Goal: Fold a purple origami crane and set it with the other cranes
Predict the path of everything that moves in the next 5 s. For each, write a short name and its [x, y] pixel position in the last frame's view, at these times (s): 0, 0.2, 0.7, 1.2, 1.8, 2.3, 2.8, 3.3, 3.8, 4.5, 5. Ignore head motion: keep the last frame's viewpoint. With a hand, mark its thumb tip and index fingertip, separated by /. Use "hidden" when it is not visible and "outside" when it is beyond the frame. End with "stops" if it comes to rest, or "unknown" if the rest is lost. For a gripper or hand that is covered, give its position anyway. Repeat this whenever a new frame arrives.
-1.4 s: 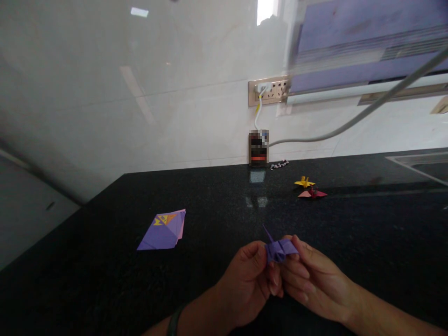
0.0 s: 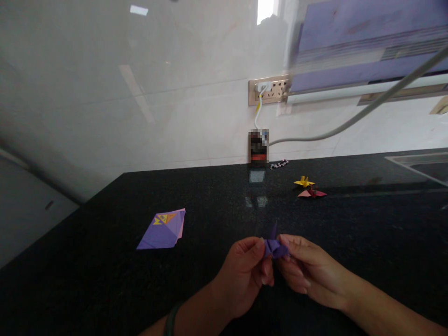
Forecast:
purple origami crane: [274, 248] [274, 246] [279, 240] [275, 251] [269, 247] [274, 244] [271, 243] [274, 237] [275, 241] [266, 243] [270, 248]
left hand: [265, 241]/[267, 260] [260, 240]/[265, 256] [243, 226]/[246, 241] [266, 239]/[270, 260] [261, 235]/[257, 254] [254, 227]/[262, 244] [277, 248]/[275, 239] [276, 249]/[276, 238] [278, 252]/[278, 249] [257, 245]/[265, 243] [258, 248]/[265, 248]
right hand: [279, 239]/[286, 258] [279, 242]/[285, 257] [283, 235]/[293, 255] [281, 241]/[290, 261] [297, 215]/[297, 226] [278, 233]/[281, 240] [276, 232]/[277, 240] [278, 233]/[283, 242] [277, 234]/[284, 246] [276, 242]/[270, 234] [275, 248]/[272, 238]

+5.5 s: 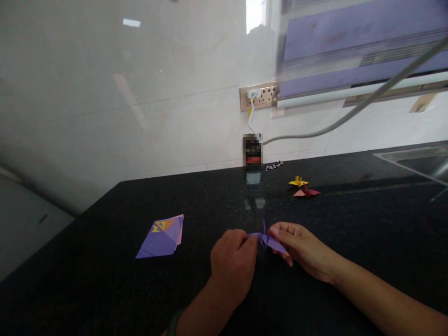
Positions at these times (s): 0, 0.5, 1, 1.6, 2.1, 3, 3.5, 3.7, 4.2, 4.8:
purple origami crane: [266, 240] [262, 240] [266, 245] [272, 251] [269, 250] [271, 249] [267, 243] [266, 241] [271, 231] [270, 244]
left hand: [253, 242]/[254, 244] [248, 228]/[255, 235] [256, 235]/[260, 256] [262, 244]/[271, 262] [260, 245]/[266, 262] [259, 244]/[265, 261] [257, 240]/[263, 257] [251, 236]/[256, 252] [236, 225]/[238, 240] [260, 240]/[266, 261]
right hand: [272, 231]/[274, 247] [272, 239]/[280, 250] [272, 241]/[282, 256] [279, 250]/[282, 262] [276, 246]/[280, 259] [275, 242]/[279, 257] [275, 239]/[282, 252] [276, 238]/[283, 251] [279, 235]/[285, 246] [276, 237]/[284, 252]

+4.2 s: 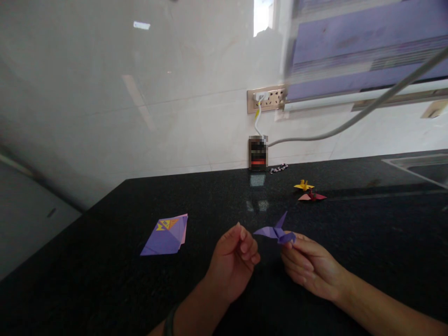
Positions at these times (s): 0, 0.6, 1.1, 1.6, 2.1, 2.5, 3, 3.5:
purple origami crane: [278, 233] [278, 247] [275, 242] [273, 240] [271, 232] [263, 251] [262, 273] [272, 244]
left hand: [243, 226]/[245, 241] [267, 243]/[272, 264] [265, 238]/[268, 258] [260, 234]/[262, 251] [252, 229]/[263, 244] [253, 236]/[252, 249] [259, 254]/[256, 264] [254, 239]/[257, 251]
right hand: [286, 238]/[293, 250] [283, 240]/[292, 256] [300, 217]/[296, 235] [281, 233]/[292, 246] [282, 229]/[290, 243] [279, 237]/[278, 241] [286, 279]/[276, 274] [283, 235]/[288, 244]

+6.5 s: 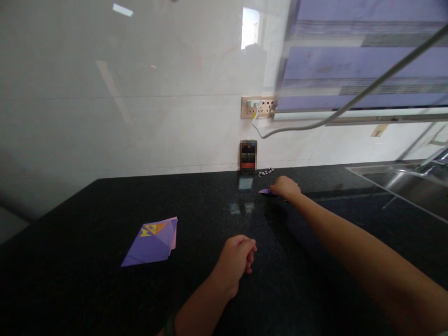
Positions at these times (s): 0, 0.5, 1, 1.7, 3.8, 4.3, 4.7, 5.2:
purple paper sheet with yellow print: [150, 244] [150, 244] [150, 244] [150, 244] [152, 241] [155, 239] [156, 241] [245, 229]
left hand: [254, 242]/[256, 251] [254, 242]/[256, 251] [254, 242]/[256, 251] [267, 250]/[267, 267] [165, 248]/[158, 258] [158, 253]/[155, 260] [163, 251]/[152, 261] [242, 242]/[244, 245]

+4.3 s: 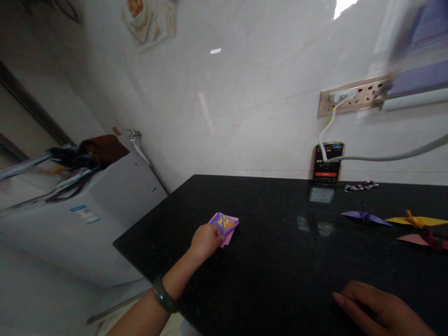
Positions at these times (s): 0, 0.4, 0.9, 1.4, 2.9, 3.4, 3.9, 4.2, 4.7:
purple paper sheet with yellow print: [222, 226] [222, 228] [309, 252] [339, 291] [339, 295] [339, 302] [333, 281] [334, 273] [334, 270]
left hand: [223, 238]/[220, 241] [226, 237]/[218, 242] [299, 263]/[301, 268] outside/[348, 326] [316, 284]/[306, 247] [321, 296]/[310, 254] [324, 257]/[334, 263] [320, 251]/[331, 253] [319, 248]/[329, 250]

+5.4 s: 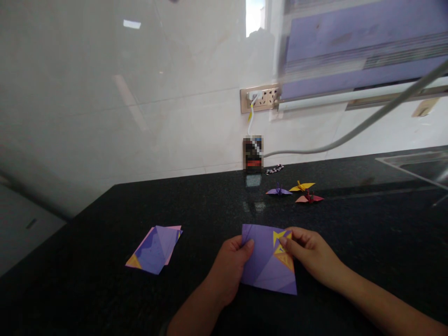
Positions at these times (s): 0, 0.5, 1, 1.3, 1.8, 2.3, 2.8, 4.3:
purple paper sheet with yellow print: [268, 258] [255, 237] [259, 248] [261, 249] [266, 239] [263, 241] stops
left hand: [256, 240]/[264, 241] [239, 228]/[243, 225] [243, 229]/[248, 225] [246, 230]/[254, 224] [265, 253]/[260, 230] [256, 237]/[258, 235] [255, 238]/[257, 236] [255, 239]/[258, 239]
right hand: [279, 240]/[278, 246] [277, 246]/[283, 254] [286, 249]/[271, 233] [284, 259]/[273, 256] [282, 242]/[279, 250] [281, 243]/[289, 255] [280, 237]/[281, 247] [284, 233]/[285, 250]

